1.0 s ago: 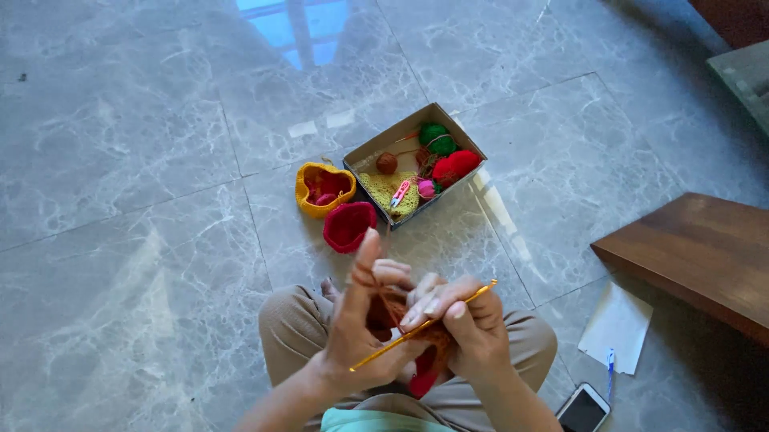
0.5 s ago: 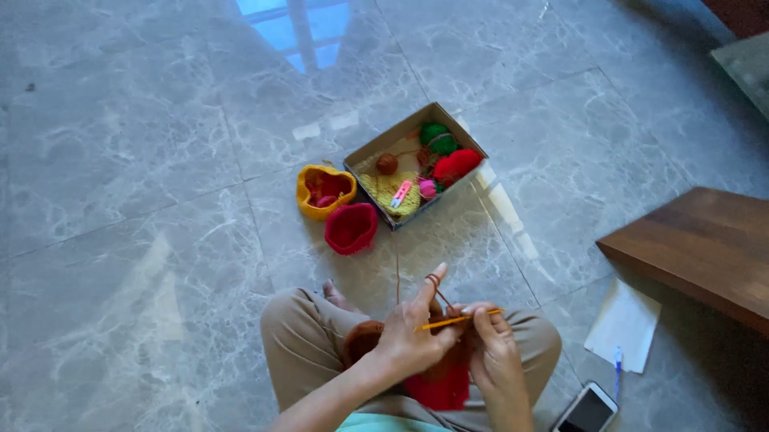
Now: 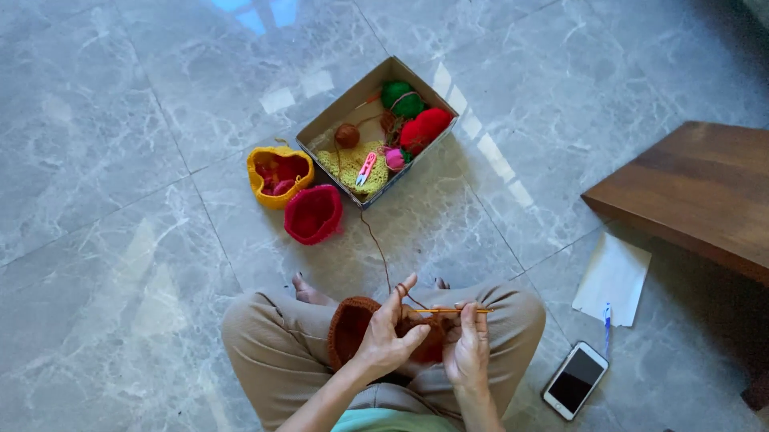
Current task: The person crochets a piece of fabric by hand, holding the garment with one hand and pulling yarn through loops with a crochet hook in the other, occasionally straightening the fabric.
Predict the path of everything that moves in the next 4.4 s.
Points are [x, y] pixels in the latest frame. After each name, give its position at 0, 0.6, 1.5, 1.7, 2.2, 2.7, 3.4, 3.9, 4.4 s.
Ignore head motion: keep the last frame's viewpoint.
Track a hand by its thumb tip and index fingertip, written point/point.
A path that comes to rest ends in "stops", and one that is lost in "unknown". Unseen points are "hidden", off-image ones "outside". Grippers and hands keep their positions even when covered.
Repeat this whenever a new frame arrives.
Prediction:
golden crochet hook: [457, 311] [431, 321] [455, 357] [432, 349] [454, 346] [461, 347] [431, 375] [471, 376] [457, 348]
brown and red crocheted fabric: [384, 336] [379, 341] [375, 355] [376, 355] [377, 360] [371, 360] [374, 350] [392, 353] [386, 341]
brown yarn strand: [394, 288] [382, 287] [376, 298] [377, 300] [382, 310] [380, 312] [384, 304] [388, 300] [391, 300]
left hand: [422, 332]/[414, 276] [422, 338]/[395, 280] [413, 354]/[387, 288] [416, 356]/[387, 287] [410, 372]/[410, 302] [403, 368]/[415, 312] [412, 350]/[405, 300] [410, 358]/[414, 299] [427, 363]/[412, 288]
right hand: [472, 310]/[460, 309] [452, 338]/[450, 329] [449, 356]/[453, 347] [430, 359]/[428, 350] [480, 337]/[463, 337] [481, 341]/[466, 340] [424, 383]/[429, 371] [481, 386]/[471, 368] [472, 356]/[460, 345]

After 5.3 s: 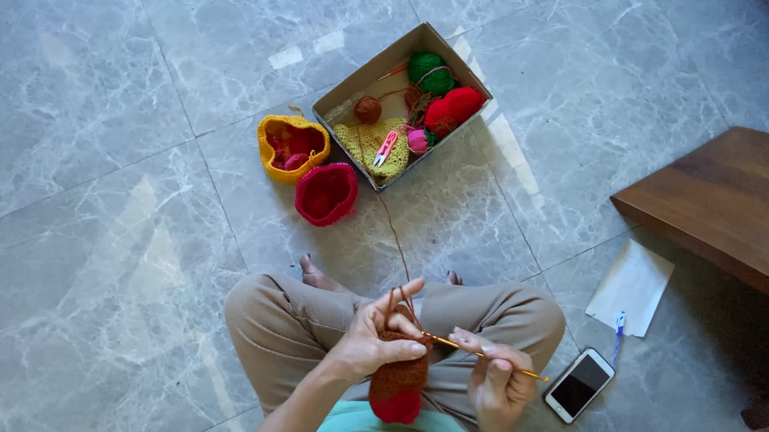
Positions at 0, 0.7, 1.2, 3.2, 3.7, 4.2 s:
golden crochet hook: [485, 356] [447, 345] [477, 358] hidden [488, 339] [574, 342]
brown and red crocheted fabric: [398, 372] [418, 377] [392, 380] [461, 359] [429, 342] [474, 332]
brown yarn strand: [402, 288] [403, 291] [400, 298] hidden outside [180, 280]
left hand: [419, 352]/[421, 285] [435, 348]/[414, 283] [412, 352]/[423, 307] unknown
right hand: [501, 363]/[489, 350] [450, 357]/[449, 349] [495, 367]/[479, 354] [181, 233]/[163, 227] [314, 340]/[301, 340] [611, 344]/[590, 342]

